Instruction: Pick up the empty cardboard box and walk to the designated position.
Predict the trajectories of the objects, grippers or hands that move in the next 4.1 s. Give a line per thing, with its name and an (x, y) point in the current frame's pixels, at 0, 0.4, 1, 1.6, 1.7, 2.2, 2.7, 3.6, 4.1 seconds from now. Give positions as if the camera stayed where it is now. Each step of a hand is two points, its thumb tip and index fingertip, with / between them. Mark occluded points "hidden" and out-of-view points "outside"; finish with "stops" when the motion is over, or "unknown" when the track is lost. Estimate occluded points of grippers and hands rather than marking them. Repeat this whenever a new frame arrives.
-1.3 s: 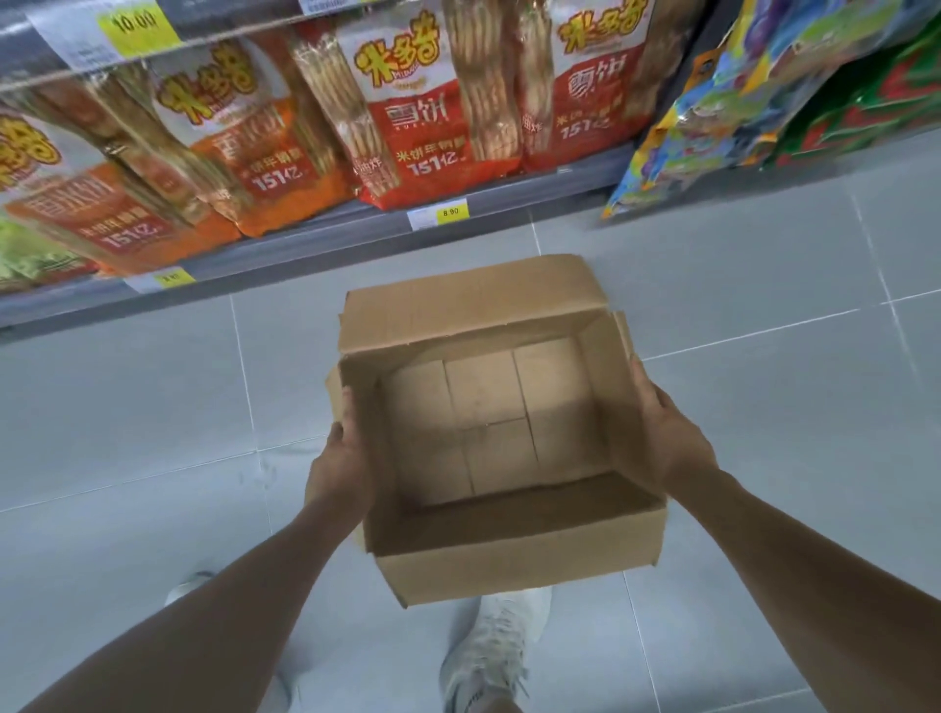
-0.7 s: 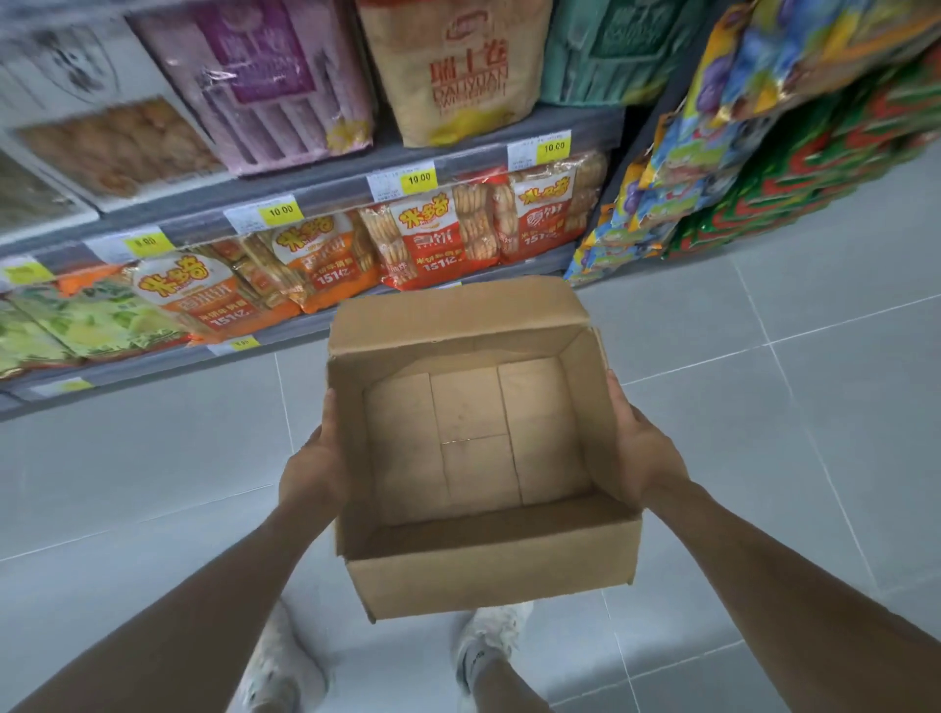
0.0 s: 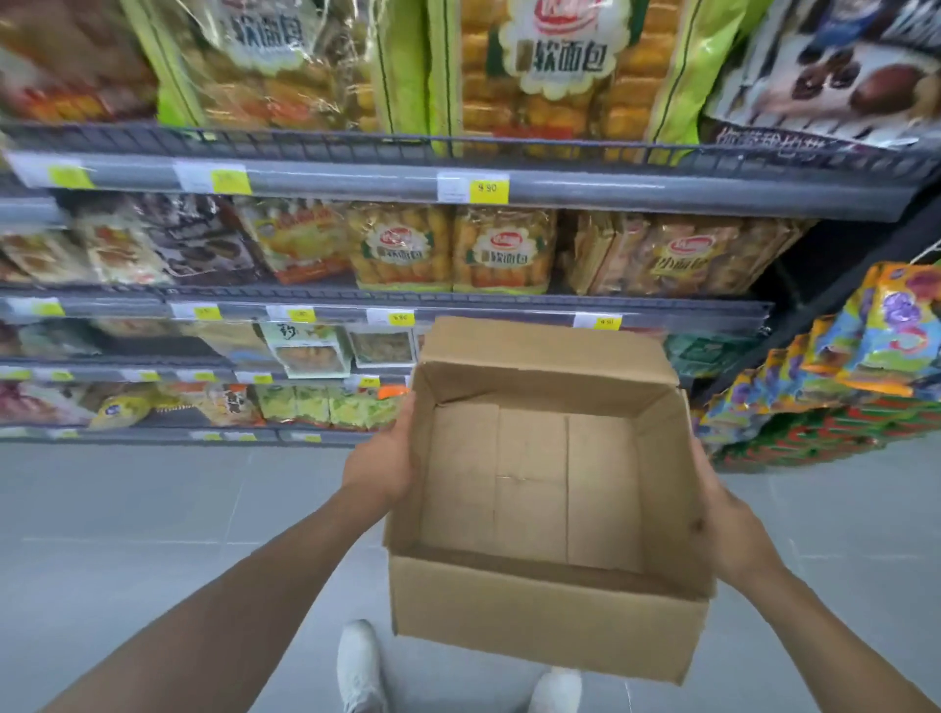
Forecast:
empty brown cardboard box: (544, 492) (383, 496) outside outside outside outside outside outside outside
left hand: (399, 453)/(409, 381) (207, 495)/(179, 413) outside outside outside outside outside outside unknown
right hand: (692, 528)/(692, 429) (549, 448)/(501, 354) (83, 463)/outside outside outside outside outside outside outside

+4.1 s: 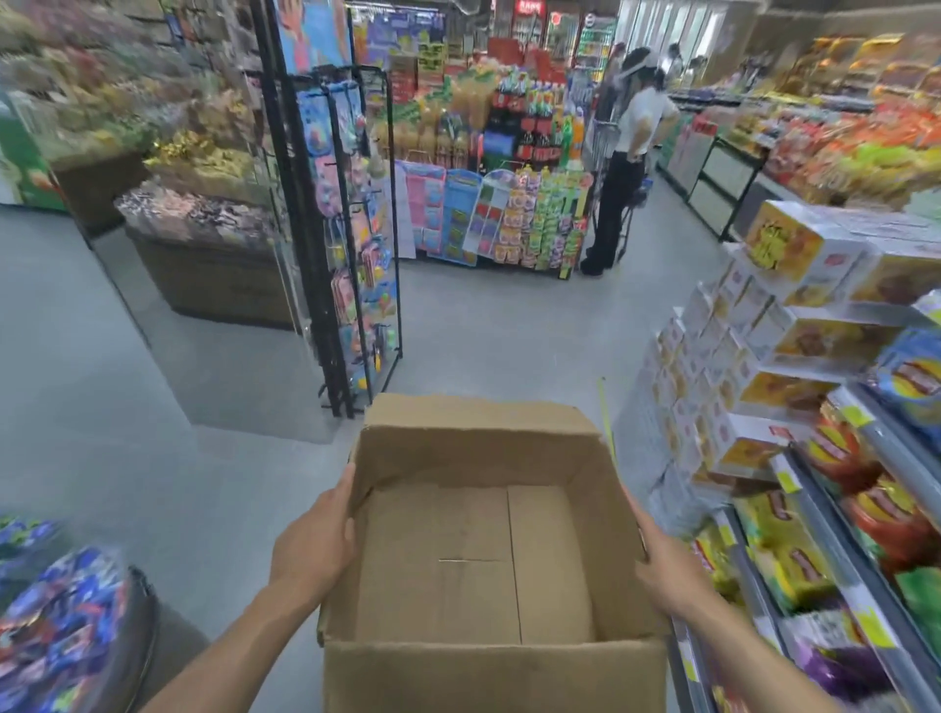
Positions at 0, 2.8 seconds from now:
empty brown cardboard box: (485, 562) (588, 470)
left hand: (341, 517)/(355, 454) (592, 432)/(609, 435)
right hand: (647, 563)/(616, 482) (586, 522)/(613, 527)

